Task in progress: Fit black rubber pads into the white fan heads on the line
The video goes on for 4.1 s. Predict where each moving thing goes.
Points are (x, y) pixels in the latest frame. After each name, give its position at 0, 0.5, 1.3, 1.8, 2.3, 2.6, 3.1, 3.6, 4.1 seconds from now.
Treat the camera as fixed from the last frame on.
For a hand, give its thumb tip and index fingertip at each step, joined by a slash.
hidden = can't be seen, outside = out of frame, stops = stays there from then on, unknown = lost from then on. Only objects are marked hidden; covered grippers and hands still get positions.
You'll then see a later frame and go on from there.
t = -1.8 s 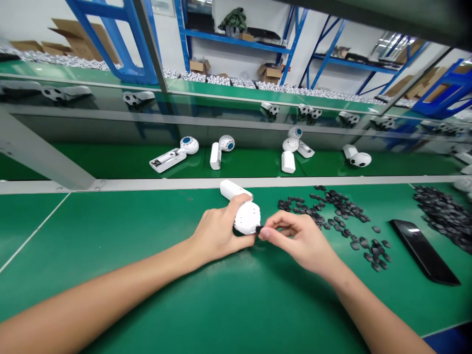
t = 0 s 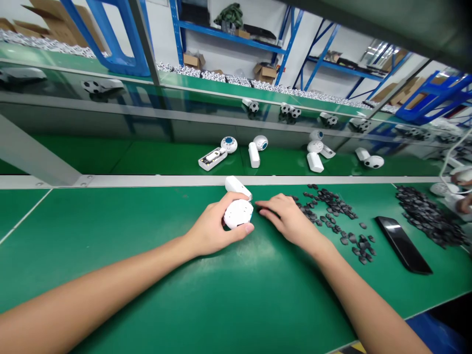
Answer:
white handheld folding fan: (238, 205) (238, 207) (240, 201) (233, 194) (230, 190) (234, 193) (239, 195) (245, 201) (232, 195)
black rubber pad: hidden hidden hidden (263, 217) (251, 216) (250, 224) hidden hidden hidden
left hand: (251, 228)/(248, 203) (252, 228)/(248, 204) (251, 223)/(249, 196) (249, 227)/(243, 200) (250, 235)/(253, 207) (259, 244)/(256, 211) (255, 229)/(253, 218) (253, 232)/(246, 186) (249, 226)/(246, 204)
right hand: (263, 212)/(255, 208) (277, 209)/(271, 207) (276, 203)/(274, 205) (263, 218)/(267, 220) (252, 220)/(255, 224) (246, 227)/(252, 232) (268, 207)/(260, 221) (269, 208)/(266, 208) (265, 208)/(265, 212)

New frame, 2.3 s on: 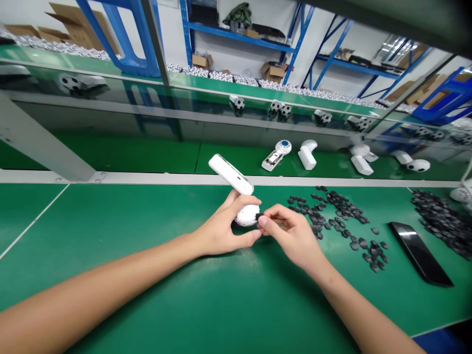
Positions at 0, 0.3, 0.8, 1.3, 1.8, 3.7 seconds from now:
white handheld folding fan: (239, 190) (243, 192) (248, 194) (254, 201) (242, 194) (288, 231)
left hand: (258, 235)/(261, 207) (266, 245)/(264, 212) (263, 229)/(261, 218) (260, 233)/(255, 185) (257, 226)/(254, 204) (274, 265)/(263, 244)
right hand: (260, 220)/(262, 225) (254, 227)/(260, 233) (277, 208)/(267, 221) (276, 209)/(274, 208) (273, 209)/(273, 213) (284, 242)/(282, 213)

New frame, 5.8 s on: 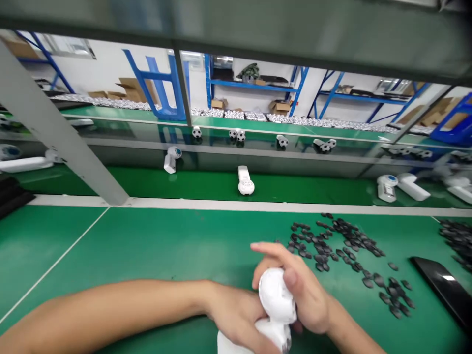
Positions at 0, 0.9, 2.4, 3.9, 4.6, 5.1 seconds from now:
white handheld folding fan: (270, 313) (241, 258) (241, 263) (252, 237) (257, 239) (255, 241)
black rubber pad: hidden (278, 239) (264, 246) hidden hidden hidden
right hand: (284, 272)/(252, 251) (277, 242)/(277, 244) (263, 246)/(268, 255) (264, 251)/(267, 256) (272, 247)/(276, 261) (300, 224)/(296, 223)

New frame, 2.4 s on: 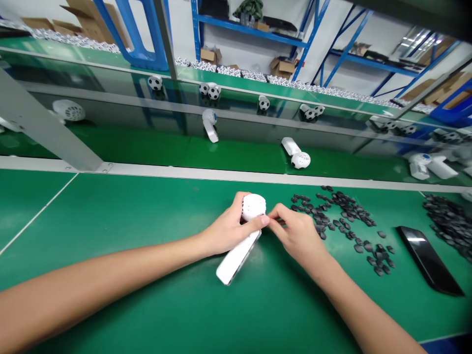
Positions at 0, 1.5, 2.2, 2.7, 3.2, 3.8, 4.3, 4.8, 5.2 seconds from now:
white handheld folding fan: (244, 237) (258, 209) (261, 213) (261, 214) (248, 205) (250, 203) (249, 206) (246, 200) (243, 189)
black rubber pad: hidden hidden hidden hidden (287, 203) (263, 225) (260, 229) hidden hidden
left hand: (269, 217)/(259, 203) (267, 225)/(266, 190) (282, 236)/(272, 201) (280, 235)/(274, 207) (259, 226)/(256, 190) (265, 247)/(260, 195) (266, 239)/(260, 203) (261, 219)/(256, 198) (257, 219)/(252, 193)
right hand: (264, 218)/(269, 227) (272, 225)/(273, 229) (279, 220)/(281, 234) (301, 197)/(296, 196) (292, 203)/(290, 206) (260, 229)/(268, 231) (261, 227)/(268, 236) (304, 196)/(301, 196) (302, 188)/(298, 194)

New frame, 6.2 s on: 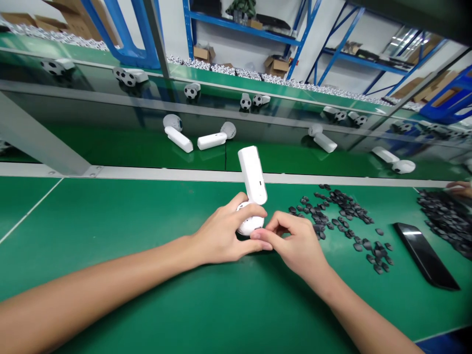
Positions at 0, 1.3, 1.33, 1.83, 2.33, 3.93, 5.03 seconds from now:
white handheld folding fan: (252, 192) (253, 192) (252, 191) (246, 184) (262, 196) (267, 135) (267, 135)
white handheld folding fan: (177, 133) (177, 133) (177, 133) (177, 133) (177, 133) (279, 136) (251, 226)
black rubber pad: hidden (290, 202) (290, 202) (265, 214) hidden hidden hidden
left hand: (268, 247)/(263, 221) (258, 226)/(249, 185) (257, 225)/(250, 189) (256, 221)/(253, 192) (254, 229)/(262, 202) (287, 135)/(281, 134) (264, 201)/(250, 189)
right hand: (252, 231)/(269, 242) (292, 199)/(290, 202) (292, 200)/(289, 202) (269, 213)/(263, 214) (255, 220)/(259, 222) (301, 192)/(303, 181) (287, 209)/(286, 210)

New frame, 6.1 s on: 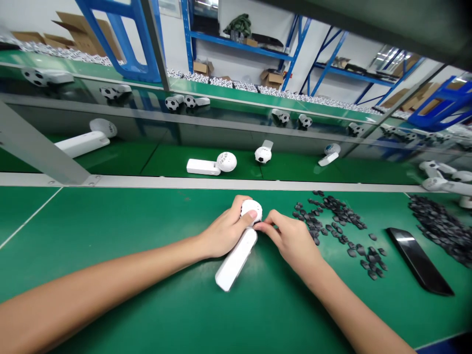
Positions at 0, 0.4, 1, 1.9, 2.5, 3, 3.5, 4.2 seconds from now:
white handheld folding fan: (240, 243) (239, 236) (235, 232) (235, 233) (257, 219) (257, 222) (257, 216) (244, 206)
black rubber pad: hidden hidden hidden (274, 220) (268, 229) (265, 235) hidden hidden
black rubber pad: hidden hidden hidden hidden hidden hidden (287, 233) (261, 226)
left hand: (256, 209)/(255, 208) (265, 217)/(258, 205) (259, 211)/(253, 203) (259, 212)/(253, 204) (267, 243)/(263, 201) (277, 245)/(265, 210) (266, 238)/(264, 196) (253, 232)/(253, 198)
right hand: (257, 224)/(267, 233) (279, 208)/(271, 215) (279, 226)/(279, 230) (277, 221)/(274, 223) (266, 233)/(269, 234) (272, 224)/(276, 243) (287, 235)/(286, 235) (264, 231)/(264, 234)

